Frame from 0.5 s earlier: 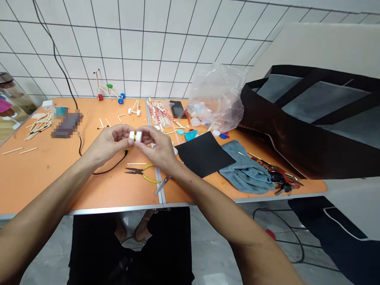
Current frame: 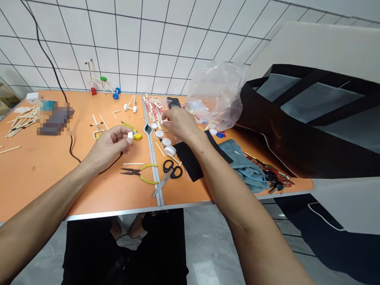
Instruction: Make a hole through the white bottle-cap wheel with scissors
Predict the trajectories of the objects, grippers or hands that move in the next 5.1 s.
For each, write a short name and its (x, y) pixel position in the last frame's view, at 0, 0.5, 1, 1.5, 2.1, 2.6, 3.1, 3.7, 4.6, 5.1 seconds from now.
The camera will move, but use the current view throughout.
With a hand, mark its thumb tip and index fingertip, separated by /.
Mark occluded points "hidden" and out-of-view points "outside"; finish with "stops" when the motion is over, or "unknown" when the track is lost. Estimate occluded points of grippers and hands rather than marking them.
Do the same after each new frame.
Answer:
white bottle cap: (156, 132) (172, 131) (184, 129) stops
white bottle cap: (154, 125) (147, 121) (141, 129) (134, 135) (134, 135) (135, 137) (134, 138) (133, 137) (132, 140) (132, 140)
left hand: (137, 140)/(133, 137) (137, 138)/(133, 136) (135, 133)/(135, 133) (137, 136)/(136, 133) (138, 137)/(135, 132) (139, 139)/(133, 134) (136, 136)/(131, 136) (139, 138)/(134, 136) (139, 142)/(133, 139) (141, 144)/(135, 146)
right hand: (168, 122)/(163, 120) (150, 123)/(151, 126) (139, 125)/(142, 128) (134, 132)/(133, 135) (131, 139)/(131, 133) (131, 141)/(130, 137) (132, 141)/(131, 136) (130, 139)/(129, 137) (126, 142)/(125, 137) (127, 144)/(126, 141)

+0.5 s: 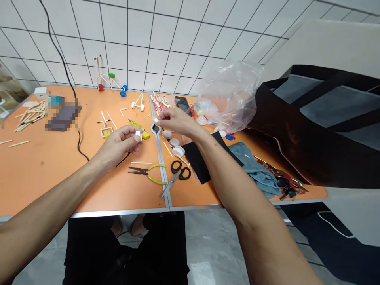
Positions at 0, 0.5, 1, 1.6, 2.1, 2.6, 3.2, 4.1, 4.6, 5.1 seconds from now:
white bottle cap: (181, 131) (192, 130) stops
white bottle cap: (156, 120) (153, 129) (145, 135) (144, 135) (145, 137) (145, 138) (144, 137) (142, 140) stops
left hand: (146, 138)/(142, 135) (145, 133)/(143, 133) (147, 135)/(144, 133) (148, 137)/(143, 132) (149, 140)/(142, 133) (146, 136)/(139, 135) (150, 138)/(143, 136) (149, 142)/(142, 139) (151, 144)/(144, 146) (151, 143)/(144, 142)
right hand: (157, 123)/(158, 126) (149, 125)/(151, 127) (143, 131)/(142, 135) (139, 138)/(139, 133) (139, 140)/(138, 136) (140, 140)/(139, 136) (138, 139)/(138, 136) (135, 142)/(133, 136) stops

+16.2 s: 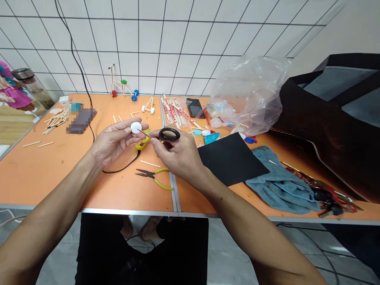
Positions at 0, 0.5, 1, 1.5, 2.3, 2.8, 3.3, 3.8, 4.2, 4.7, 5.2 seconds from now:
black-handled scissors: (159, 137) (158, 138) (155, 140) (152, 141) (151, 143) (158, 135) (159, 133) (158, 134) (146, 146) (149, 142) (149, 144)
left hand: (136, 128)/(139, 120) (138, 125)/(139, 122) (135, 121)/(133, 126) (136, 120)/(132, 129) (137, 122)/(129, 131) (139, 125)/(133, 131) stops
right hand: (152, 137)/(147, 137) (152, 138)/(146, 139) (152, 140)/(144, 140) (151, 141)/(144, 138) (151, 141)/(145, 139) (150, 136)/(144, 140) (148, 136)/(143, 139) (147, 136)/(143, 142) (150, 141)/(144, 144) (149, 141)/(143, 140) (149, 142)/(143, 140)

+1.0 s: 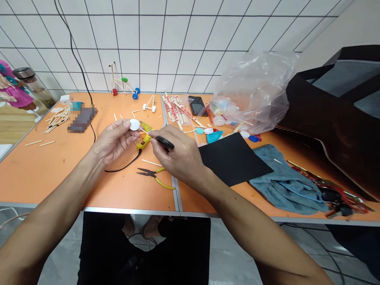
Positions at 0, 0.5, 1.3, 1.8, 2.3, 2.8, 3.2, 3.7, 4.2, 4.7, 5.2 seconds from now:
black-handled scissors: (157, 139) (154, 140) (152, 141) (159, 134) (160, 131) (159, 132) (148, 145) (150, 141) stops
left hand: (136, 119)/(134, 124) (137, 119)/(133, 127) (138, 120)/(130, 130) (140, 123)/(134, 130) (141, 120)/(133, 130) (141, 121)/(135, 130) stops

